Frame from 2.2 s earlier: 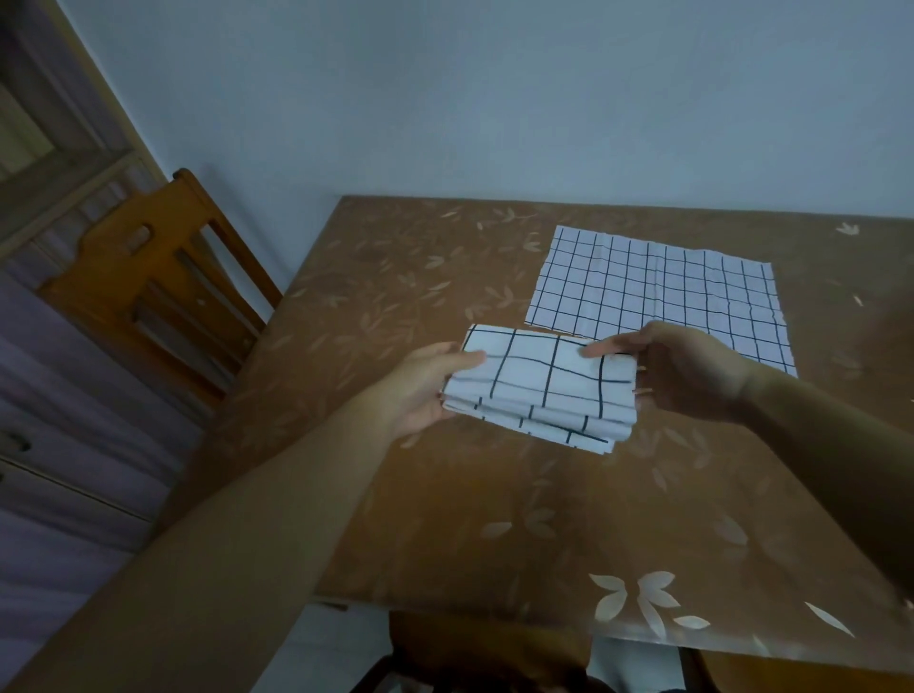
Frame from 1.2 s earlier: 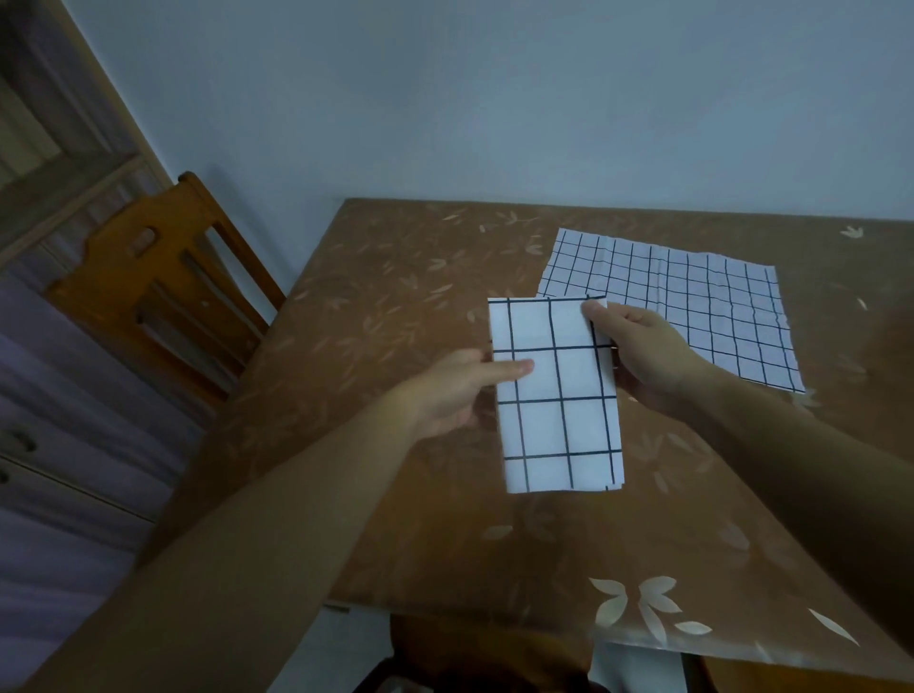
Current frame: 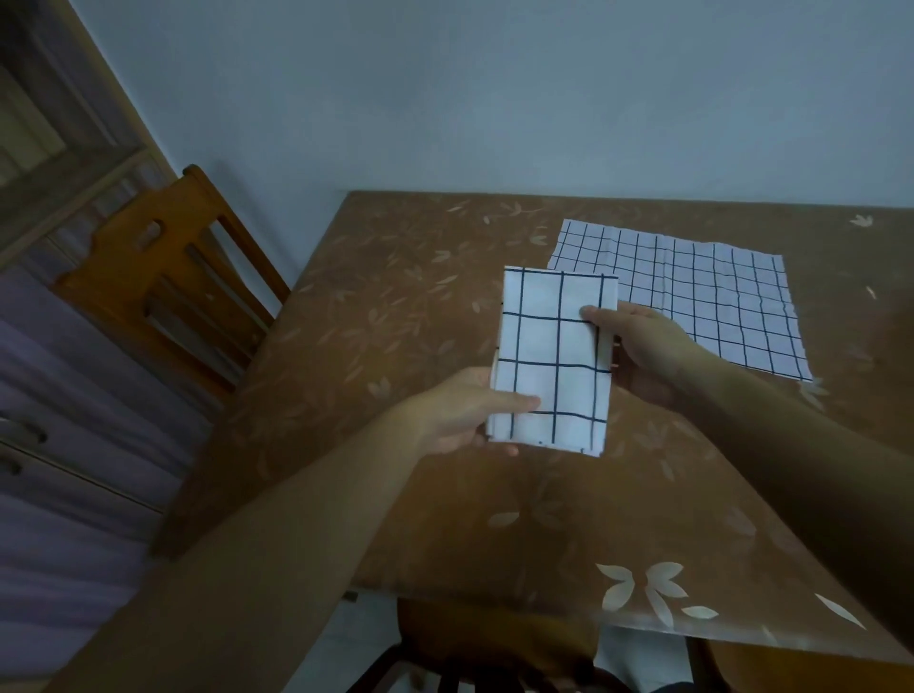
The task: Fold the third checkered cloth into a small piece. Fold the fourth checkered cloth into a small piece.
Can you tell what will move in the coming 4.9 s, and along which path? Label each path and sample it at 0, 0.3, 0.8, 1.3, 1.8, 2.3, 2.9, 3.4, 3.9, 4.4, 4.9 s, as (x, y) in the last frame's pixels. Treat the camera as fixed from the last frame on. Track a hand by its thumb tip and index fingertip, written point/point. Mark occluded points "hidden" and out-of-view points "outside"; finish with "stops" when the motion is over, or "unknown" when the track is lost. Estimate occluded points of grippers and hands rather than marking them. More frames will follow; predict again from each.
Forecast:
white checkered cloth: (556, 360) (553, 387) (510, 478) (492, 482) stops
white checkered cloth: (671, 289) (671, 289) (671, 289) (671, 289) (671, 289) (671, 289) (664, 304) (649, 328) (520, 358) (470, 383) (419, 344)
left hand: (537, 401)/(542, 389) (521, 437)/(517, 431) (461, 459)/(460, 459) (470, 416)/(473, 407) (612, 369)/(608, 343) (690, 381)/(678, 350) (699, 377)/(686, 362) (626, 399)/(628, 362) (475, 411)/(491, 371) (382, 407)/(390, 373) (283, 347)/(236, 359)
right hand: (579, 311)/(576, 316) (601, 314)/(593, 321) (582, 475)/(584, 479) (598, 450)/(606, 468) (735, 394)/(737, 403) (759, 376)/(777, 356) (720, 403)/(712, 375) (684, 431)/(682, 403) (569, 427)/(558, 404) (502, 394)/(480, 368) (367, 252)/(340, 233)

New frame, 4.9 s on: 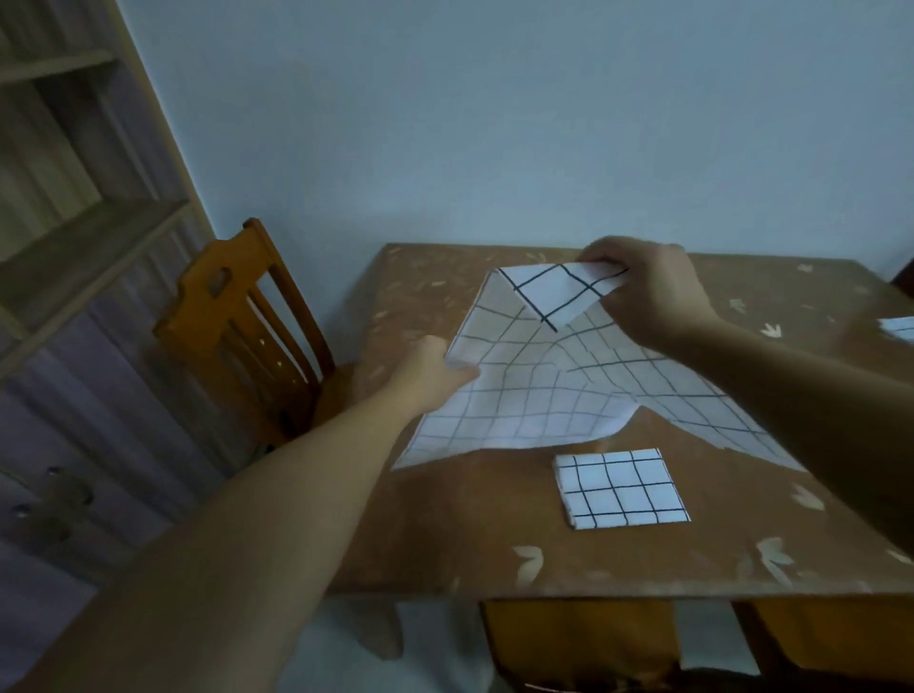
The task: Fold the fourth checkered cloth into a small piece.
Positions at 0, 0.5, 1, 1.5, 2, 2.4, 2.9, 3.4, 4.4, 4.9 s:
white checkered cloth: (557, 364) (441, 376) (434, 355) (395, 335) (416, 281) (442, 293) (438, 334) (414, 422) (437, 408) (443, 409)
left hand: (476, 367)/(440, 378) (391, 318)/(400, 307) (398, 291)/(409, 265) (371, 251)/(389, 239) (356, 192)/(378, 232) (371, 182)/(401, 229) (395, 277)/(402, 279) (384, 370)/(387, 338) (410, 331)/(406, 342) (412, 335)/(409, 331)
right hand: (607, 281)/(580, 268) (488, 329)/(483, 326) (408, 375)/(433, 395) (390, 264)/(394, 267) (458, 221)/(454, 224) (498, 247)/(499, 250) (470, 314)/(461, 323) (464, 371)/(472, 389) (493, 350)/(494, 355) (513, 339)/(514, 355)

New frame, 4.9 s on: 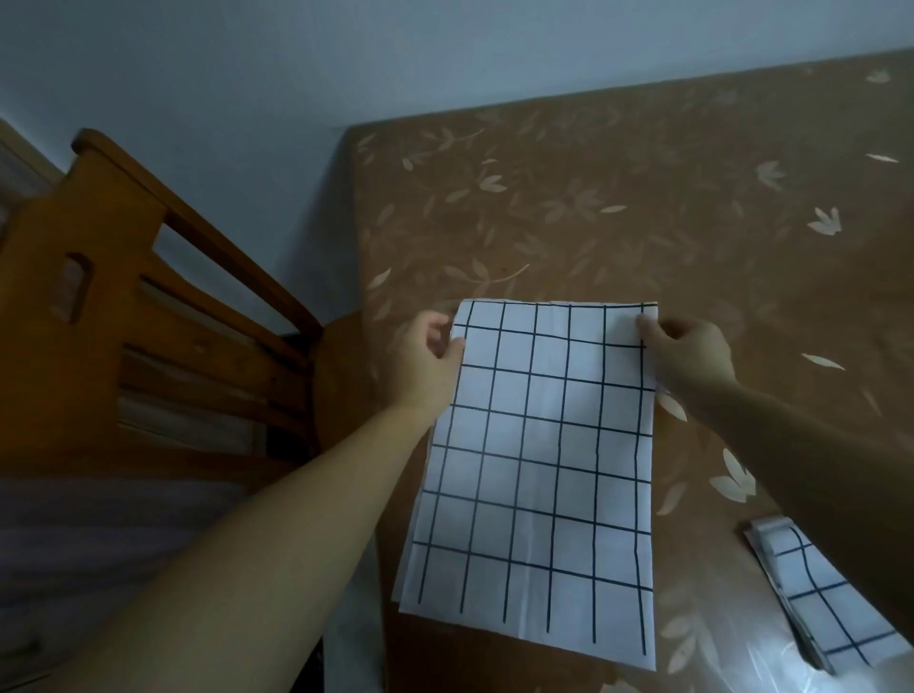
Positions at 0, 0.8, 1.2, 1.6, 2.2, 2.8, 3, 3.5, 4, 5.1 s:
white checkered cloth: (543, 460) (538, 464) (538, 464) (538, 464) (540, 486) (567, 497) (580, 502) (571, 525) (573, 514) (563, 508)
left hand: (460, 332)/(449, 320) (538, 428)/(540, 376) (545, 456)/(545, 400) (531, 530)/(530, 472) (536, 645)/(522, 543) (470, 544)/(461, 550) (484, 501)/(478, 488) (490, 496)/(490, 479) (490, 461)/(474, 411) (567, 519)/(561, 448)
right hand: (644, 312)/(640, 333) (570, 387)/(590, 337) (575, 444)/(580, 388) (607, 525)/(626, 461) (626, 614)/(616, 564) (686, 589)/(679, 581) (704, 545)/(691, 528) (661, 511)/(661, 508) (667, 499)/(681, 476) (596, 546)/(628, 477)

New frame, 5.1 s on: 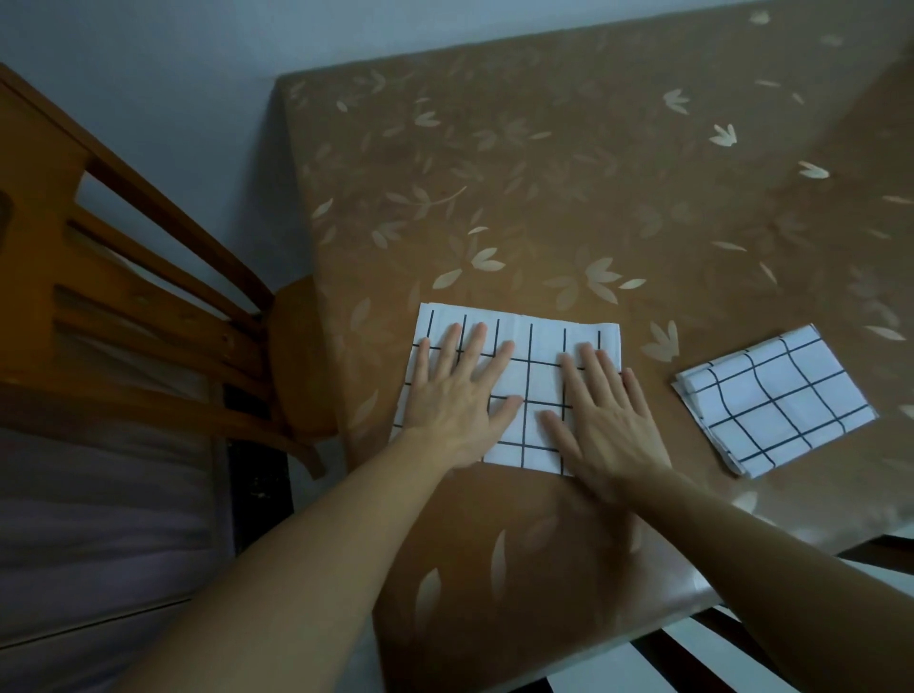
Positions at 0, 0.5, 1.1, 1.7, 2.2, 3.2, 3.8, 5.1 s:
white checkered cloth: (514, 386) (514, 386) (526, 385) (480, 367) (479, 371) (489, 367) (491, 358) (487, 354)
left hand: (518, 390)/(507, 331) (565, 485)/(569, 422) (573, 472)/(569, 418) (429, 442)/(457, 423) (414, 403)/(409, 387) (421, 344)/(414, 306) (430, 328)/(426, 317) (479, 378)/(466, 319)
right hand: (545, 405)/(569, 346) (609, 352)/(634, 318) (613, 352)/(613, 362) (606, 382)/(587, 362) (533, 410)/(542, 412) (541, 343)/(551, 355) (550, 329)/(561, 354) (503, 389)/(512, 332)

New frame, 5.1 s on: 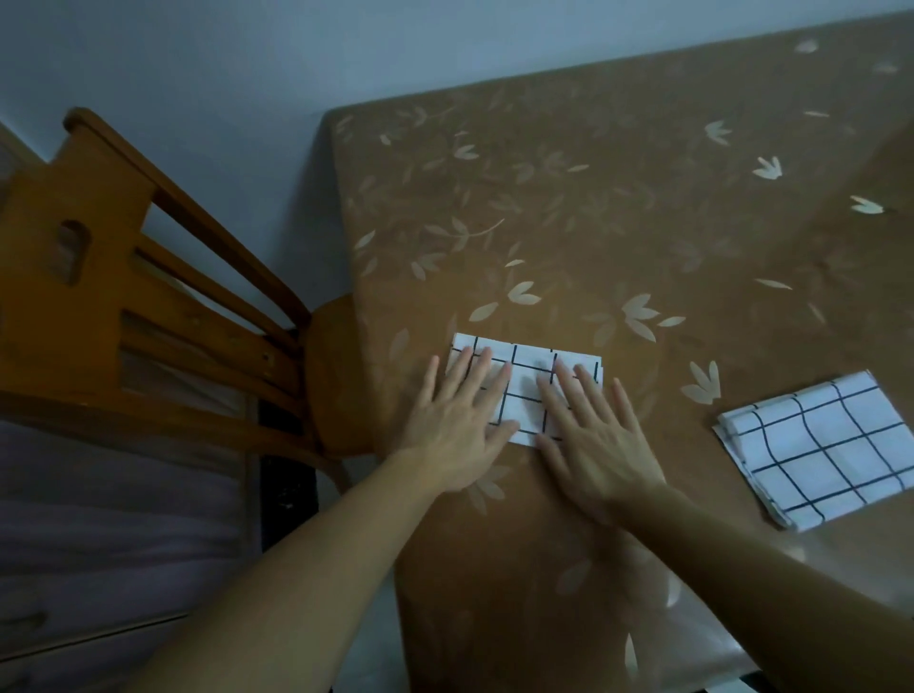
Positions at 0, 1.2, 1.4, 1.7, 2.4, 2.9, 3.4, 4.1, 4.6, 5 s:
white checkered cloth: (523, 390) (484, 318) (452, 351) (431, 296) (404, 301) (413, 292) (414, 246) (398, 246) (408, 249) (408, 249)
left hand: (515, 414)/(503, 354) (451, 331)/(436, 333) (430, 355)/(429, 349) (410, 325)/(405, 322) (364, 309)/(369, 268) (387, 344)/(410, 309) (380, 292)/(399, 267) (370, 280)/(389, 263) (397, 257)/(407, 220) (383, 249)/(393, 211)
right hand: (539, 427)/(549, 369) (565, 357)/(560, 355) (506, 334)/(504, 355) (460, 306)/(480, 276) (423, 342)/(438, 303) (408, 345)/(430, 309) (404, 266)/(431, 248) (415, 253)/(418, 220) (374, 274)/(431, 253) (359, 264)/(420, 245)

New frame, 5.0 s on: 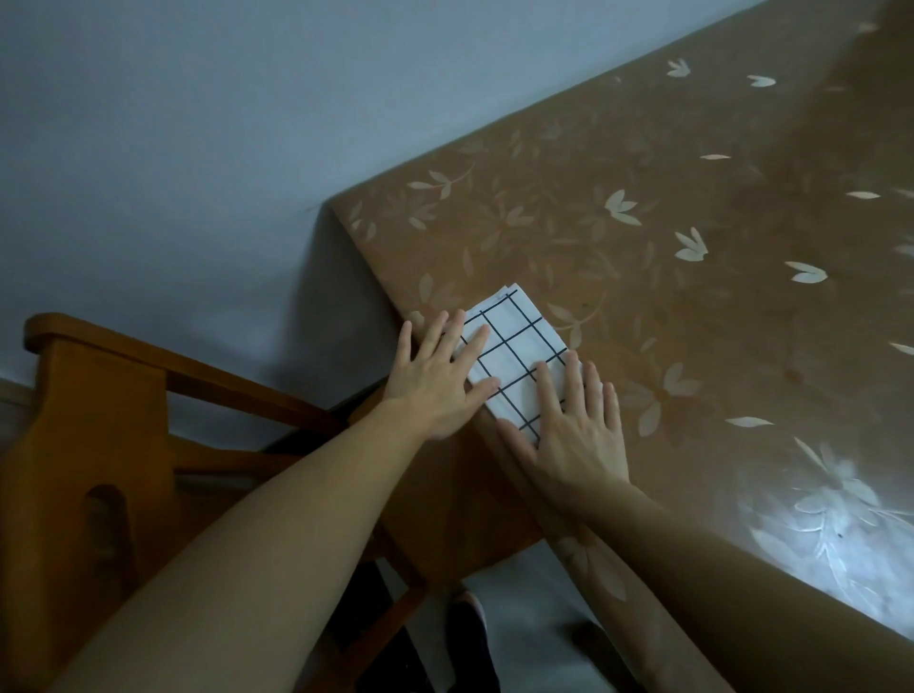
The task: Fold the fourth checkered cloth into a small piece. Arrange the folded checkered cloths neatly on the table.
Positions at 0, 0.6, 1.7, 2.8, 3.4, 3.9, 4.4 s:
left hand: (498, 373)/(484, 319) (505, 375)/(490, 321) (795, 517)/(720, 447) outside outside outside outside
right hand: (500, 414)/(544, 357) (514, 417)/(560, 358) outside outside outside outside outside

